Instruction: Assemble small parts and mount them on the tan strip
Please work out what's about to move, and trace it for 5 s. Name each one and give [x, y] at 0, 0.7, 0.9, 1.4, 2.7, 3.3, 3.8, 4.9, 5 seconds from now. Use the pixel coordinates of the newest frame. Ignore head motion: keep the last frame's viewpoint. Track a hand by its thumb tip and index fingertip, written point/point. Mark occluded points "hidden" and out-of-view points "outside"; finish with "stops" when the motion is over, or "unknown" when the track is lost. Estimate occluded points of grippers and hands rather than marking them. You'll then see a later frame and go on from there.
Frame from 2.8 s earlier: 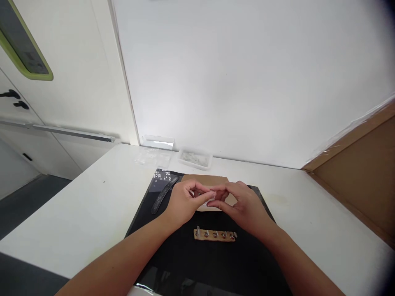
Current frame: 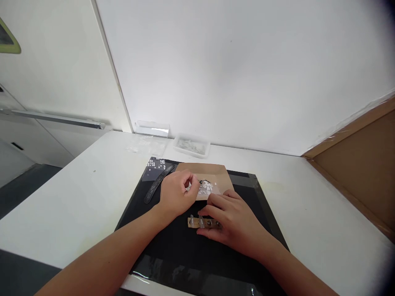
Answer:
left hand: [195, 177]/[189, 188] [194, 176]/[189, 188] [194, 176]/[189, 188] [193, 176]/[188, 187] [189, 169]/[191, 176] [191, 179]/[196, 160] [197, 176]/[197, 183] [193, 179]/[196, 178] [193, 177]/[197, 175]
right hand: [199, 230]/[204, 216] [206, 235]/[204, 225] [207, 230]/[204, 227] [204, 227]/[206, 231] [217, 208]/[215, 207] [227, 185]/[223, 183] [218, 161]/[220, 166] [208, 146]/[204, 146] [209, 150]/[205, 152]

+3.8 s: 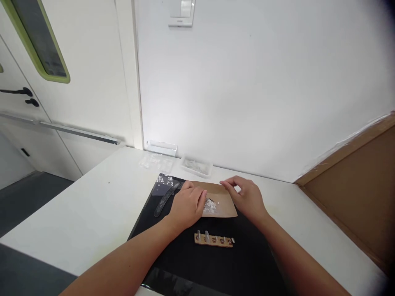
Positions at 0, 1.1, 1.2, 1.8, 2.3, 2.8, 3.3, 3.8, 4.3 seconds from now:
black nail file: [165, 199] [165, 199] [165, 199] [165, 199] [165, 199] [168, 195] [171, 191] [172, 184] [211, 186]
clear nail tip: hidden hidden [210, 170] [216, 202] [218, 203] [223, 197] [224, 198] [222, 199] [224, 195]
left hand: [205, 193]/[204, 200] [200, 195]/[204, 194] [201, 194]/[204, 192] [216, 201]/[218, 199] [216, 202]/[218, 202] [186, 183]/[184, 181] [171, 196]/[166, 196] [169, 186]/[168, 186] [209, 189]/[209, 193]
right hand: [222, 180]/[224, 186] [212, 167]/[209, 167] [213, 171]/[210, 172] [218, 203]/[212, 199] [220, 204]/[215, 202] [226, 198]/[224, 197] [228, 198]/[225, 197] [227, 198]/[220, 200] [230, 197]/[225, 199]

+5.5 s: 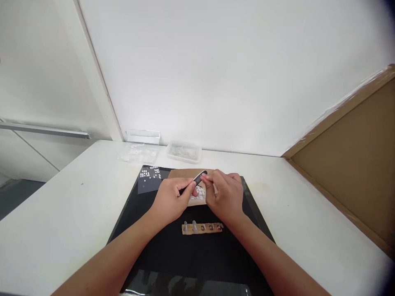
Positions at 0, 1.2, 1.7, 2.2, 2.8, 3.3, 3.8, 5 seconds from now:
left hand: [195, 184]/[196, 197] [195, 185]/[196, 198] [194, 184]/[195, 197] [199, 188]/[193, 184] [198, 184]/[196, 198] [196, 188]/[192, 202] stops
right hand: [205, 180]/[207, 188] [203, 179]/[205, 187] [203, 179]/[205, 187] [209, 179]/[207, 180] [204, 182]/[203, 183] [201, 181]/[203, 187] [205, 178]/[206, 185] [204, 178]/[207, 187]

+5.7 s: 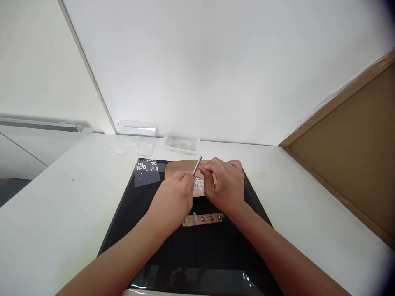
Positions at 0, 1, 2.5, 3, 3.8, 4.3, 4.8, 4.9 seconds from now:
black nail file: [196, 169] [197, 169] [197, 167] [182, 162] [160, 177] [146, 188] stops
clear nail tip: [200, 168] [201, 169] [199, 171] [201, 172] [197, 188] [203, 188] [202, 199] [203, 199]
left hand: [191, 181]/[191, 189] [192, 183]/[193, 191] [184, 187]/[191, 180] [179, 172]/[178, 169] [182, 166]/[178, 171] [203, 187]/[204, 186] [205, 193]/[203, 193] [206, 193]/[202, 192]
right hand: [202, 169]/[206, 179] [206, 167]/[210, 179] [202, 168]/[205, 178] [201, 171]/[202, 176] [200, 186]/[210, 193] [200, 193]/[208, 198] [199, 203]/[209, 194] [199, 202]/[209, 193]

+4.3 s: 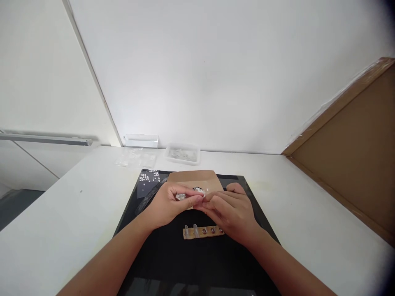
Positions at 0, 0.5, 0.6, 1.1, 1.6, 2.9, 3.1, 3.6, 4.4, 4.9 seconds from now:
black nail file: [147, 200] [147, 200] [147, 200] hidden hidden hidden hidden hidden [156, 189] [160, 184]
clear nail tip: [203, 198] [202, 210] [202, 210] [204, 222] [206, 229] stops
left hand: [202, 198]/[204, 197] [204, 204]/[203, 203] [204, 204]/[202, 202] [196, 194]/[191, 195] [189, 192]/[181, 201] [190, 195]/[180, 203] [191, 196]/[181, 202] [190, 195]/[181, 202] [146, 178]/[148, 178] [158, 187]/[156, 190]
right hand: [200, 203]/[208, 209] [199, 213]/[209, 205] [199, 213]/[208, 204] [202, 238]/[208, 218] [207, 247]/[211, 227] [205, 246]/[211, 230] [205, 246]/[210, 228] [208, 256]/[208, 226] [213, 199]/[208, 201] [211, 195]/[213, 201]

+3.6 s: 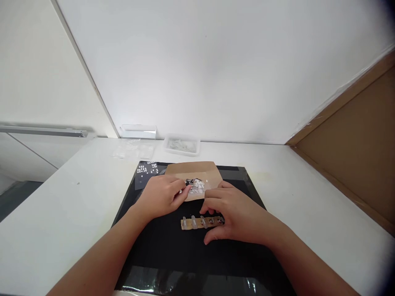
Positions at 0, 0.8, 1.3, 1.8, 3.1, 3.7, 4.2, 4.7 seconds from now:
black nail file: hidden [154, 180] [158, 176] [158, 171] [155, 157] [159, 158] [175, 165] [187, 179]
clear nail tip: hidden hidden hidden hidden hidden [184, 142] [200, 180] [200, 176]
left hand: [188, 187]/[178, 193] [143, 169]/[145, 170] [156, 179]/[155, 182] [156, 177]/[155, 176] [157, 165]/[156, 164] [162, 165]/[160, 161] [176, 169]/[179, 174] [190, 181]/[195, 187]
right hand: [205, 247]/[206, 218] [212, 191]/[207, 193] [210, 186]/[213, 193] [197, 146]/[194, 144] [182, 144]/[185, 143] [181, 143]/[186, 142] [199, 179]/[197, 172] [202, 177]/[201, 178]

